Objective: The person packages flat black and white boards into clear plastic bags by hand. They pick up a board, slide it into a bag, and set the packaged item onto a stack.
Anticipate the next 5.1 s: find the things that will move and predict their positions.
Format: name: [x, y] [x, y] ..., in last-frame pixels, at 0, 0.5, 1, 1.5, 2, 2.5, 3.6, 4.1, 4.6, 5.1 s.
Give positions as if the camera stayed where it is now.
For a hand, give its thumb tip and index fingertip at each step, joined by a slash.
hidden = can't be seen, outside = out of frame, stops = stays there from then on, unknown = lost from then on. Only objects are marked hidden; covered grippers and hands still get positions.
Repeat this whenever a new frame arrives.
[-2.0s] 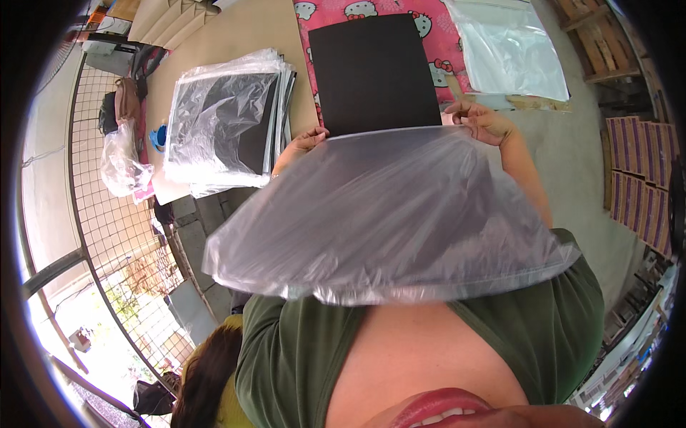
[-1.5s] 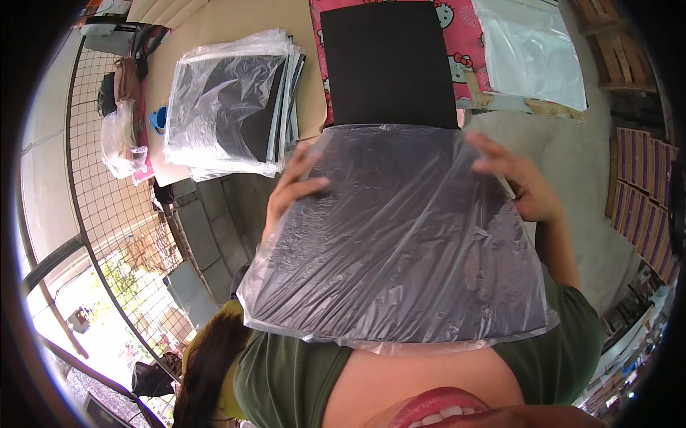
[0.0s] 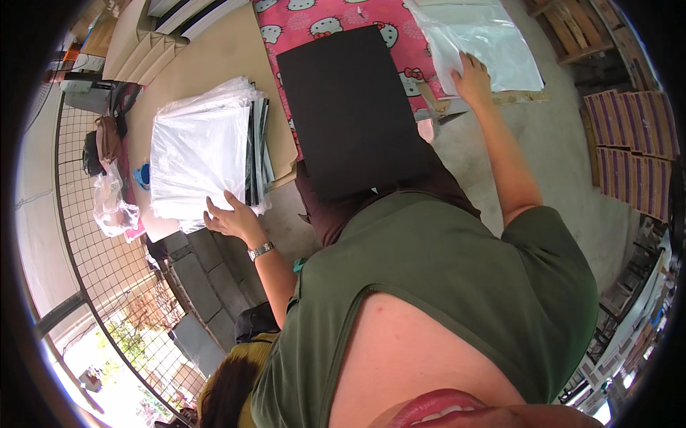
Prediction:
black board: [349, 109] [349, 109] [349, 109] [349, 109] [349, 109] [349, 109] [349, 109] [345, 136] [334, 174] [321, 90]
clear plastic bag: [477, 45] [476, 45] [412, 153] [384, 162] [330, 194] [366, 127] [325, 50] [305, 38] [296, 50] [322, 85]
left hand: [226, 193]/[208, 200] [300, 155]/[294, 145] [391, 146]/[391, 132] [324, 146]/[311, 142] [262, 159]/[280, 158] [327, 183]/[326, 163] [272, 72]/[274, 74] [241, 50]/[246, 57] [136, 119]/[164, 94] [276, 147]/[282, 144]
right hand: [454, 67]/[459, 54] [451, 74]/[453, 67] [383, 125]/[381, 120] [352, 111]/[351, 109] [382, 164]/[375, 166] [415, 36]/[397, 47] [373, 30]/[373, 27] [376, 17]/[379, 16] outside [423, 86]/[418, 75]

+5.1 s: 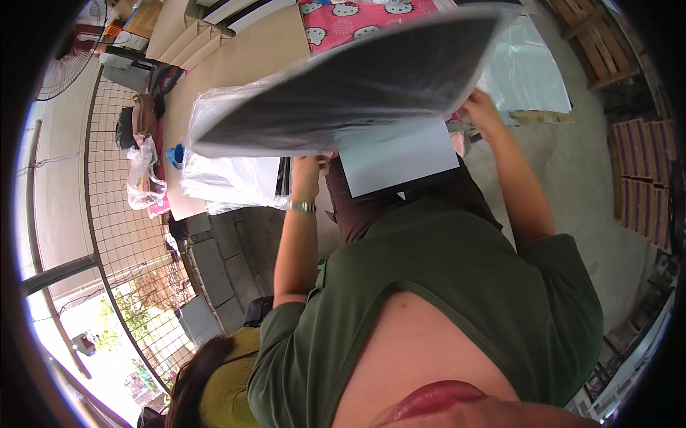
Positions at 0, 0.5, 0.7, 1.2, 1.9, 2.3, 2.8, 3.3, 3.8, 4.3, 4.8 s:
black board: [364, 91] [366, 78] [361, 53] [221, 113] [236, 144] stops
clear plastic bag: [364, 88] [372, 77] [366, 57] [224, 111] [236, 144] stops
clear plastic bag: hidden hidden hidden hidden [503, 61] [496, 63] [491, 62] [494, 61] [470, 78] [403, 153] [381, 130]
left hand: [315, 142]/[321, 140] [276, 124]/[291, 135] [317, 83]/[309, 79] [248, 163]/[234, 171] [280, 178]/[264, 172] [276, 161]/[255, 158] [292, 154]/[283, 146] [417, 134]/[414, 99] [412, 131]/[398, 95] [381, 133]/[381, 125] [345, 112]/[336, 108]
right hand: [459, 100]/[454, 89] [535, 81]/[480, 55] [435, 75]/[436, 59] [282, 76]/[290, 58] [362, 62]/[361, 48] [517, 61]/[527, 58] [490, 58]/[492, 61] [488, 36]/[514, 25] [408, 130]/[406, 125] [379, 106]/[372, 107] [384, 81]/[384, 83]

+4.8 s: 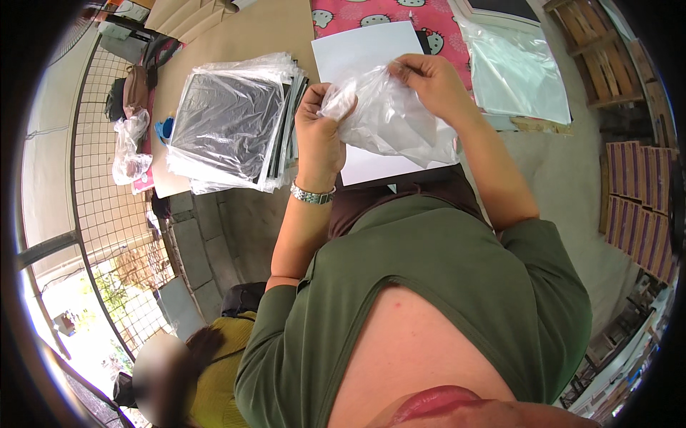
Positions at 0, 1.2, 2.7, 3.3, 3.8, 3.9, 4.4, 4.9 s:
white board: [370, 64] [370, 64] [367, 58] [420, 235] [417, 250] [420, 245] [223, 92] [224, 120]
clear plastic bag: [388, 118] [396, 165] [369, 39] [418, 235] [417, 251] [420, 246] [223, 92] [224, 120]
clear plastic bag: hidden hidden hidden hidden hidden hidden [341, 161] [289, 166]
left hand: [350, 96]/[340, 91] [314, 167]/[320, 155] [217, 61]/[216, 37] [316, 169]/[318, 174] [318, 186]/[319, 179] [335, 192]/[336, 180] [270, 163]/[278, 167] [232, 183]/[223, 186]
right hand: [394, 69]/[392, 71] [441, 91]/[430, 89] outside [472, 141]/[460, 125] [473, 173]/[467, 146] [467, 175]/[458, 156] [336, 71]/[338, 63] [272, 85]/[278, 74]

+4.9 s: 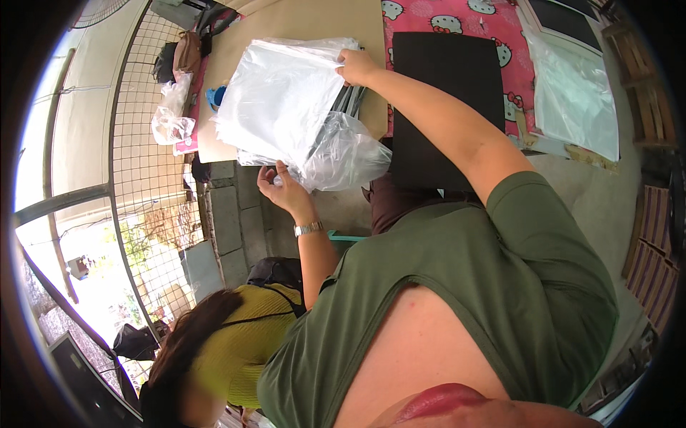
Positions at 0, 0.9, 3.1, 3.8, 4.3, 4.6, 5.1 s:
white board: [281, 98] [313, 91] stops
clear plastic bag: [281, 98] [313, 91] stops
black board: [450, 96] [450, 96] [450, 96] [450, 96] [453, 93] [472, 84] [463, 47]
clear plastic bag: [343, 153] [402, 138] [471, 97] [443, 47] outside outside [468, 39]
left hand: [282, 162]/[272, 163] [362, 112]/[347, 84] [381, 103]/[385, 103] [387, 34]/[387, 36] outside outside [360, 47]/[351, 49]
right hand: [333, 69]/[340, 59] [398, 78]/[394, 79] [531, 67]/[516, 51] [488, 46]/[494, 47] outside outside [571, 76]/[557, 68]

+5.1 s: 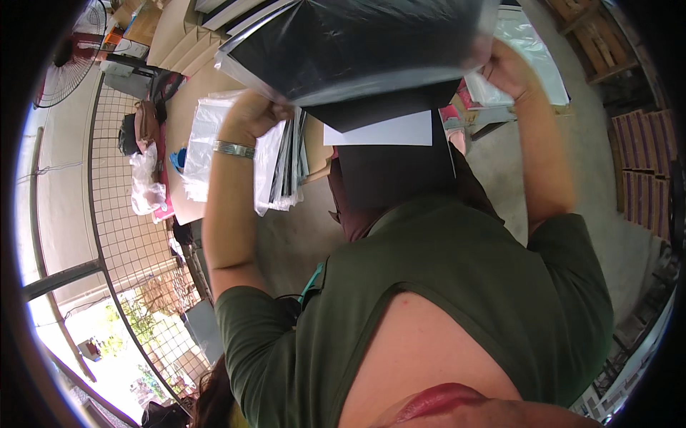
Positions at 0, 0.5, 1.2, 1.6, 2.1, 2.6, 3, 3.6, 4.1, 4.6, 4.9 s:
black board: [364, 53] [392, 109] [278, 75] [229, 144] stops
clear plastic bag: [359, 45] [393, 111] [282, 73] [224, 140] stops
clear plastic bag: hidden hidden hidden hidden [500, 59] [498, 62] [504, 62] [498, 98] [443, 134] [432, 120] [429, 127]
left hand: [284, 84]/[276, 87] [304, 144]/[290, 122] [273, 110]/[275, 111] [230, 190]/[214, 193] [267, 184]/[264, 187] [323, 140]/[318, 138] [397, 133]/[397, 128] [449, 130]/[450, 122] [389, 107]/[383, 102] [392, 107]/[384, 101] [374, 112]/[352, 117]
right hand: [483, 39]/[468, 37] [463, 113]/[456, 94] [353, 67]/[354, 48] [261, 118]/[274, 111] [373, 56]/[373, 47] [487, 78]/[491, 72] [473, 85]/[484, 72] [455, 124]/[456, 105] [417, 98]/[414, 96] [425, 66]/[422, 75] [424, 63]/[431, 76]

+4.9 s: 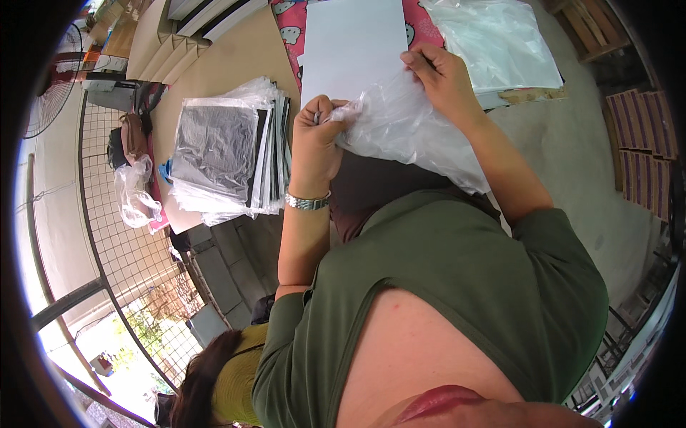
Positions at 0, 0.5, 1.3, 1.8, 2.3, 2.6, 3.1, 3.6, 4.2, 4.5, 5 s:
white board: [355, 53] [355, 53] [355, 53] [358, 61] [362, 70] [318, 33] [276, 26] [271, 68] [323, 72] [323, 62] [353, 70]
clear plastic bag: [407, 128] [372, 162] [373, 108] [346, 52] [347, 49] [324, 29] [275, 55] [236, 117] [314, 106] [321, 84] [349, 75]
left hand: [351, 112]/[329, 119] [289, 154]/[309, 145] [312, 141]/[313, 126] [303, 23]/[301, 26] [296, 34]/[292, 48] [238, 35]/[234, 46] [169, 60]/[155, 77] [122, 156]/[124, 140] [169, 128]/[179, 114] [244, 131]/[257, 132] [322, 125]/[309, 112]
right hand: [401, 55]/[411, 67] [421, 96]/[409, 100] [420, 13]/[405, 4] outside [382, 2]/[384, 4] outside outside outside outside [438, 42]/[422, 33] [412, 84]/[416, 73]

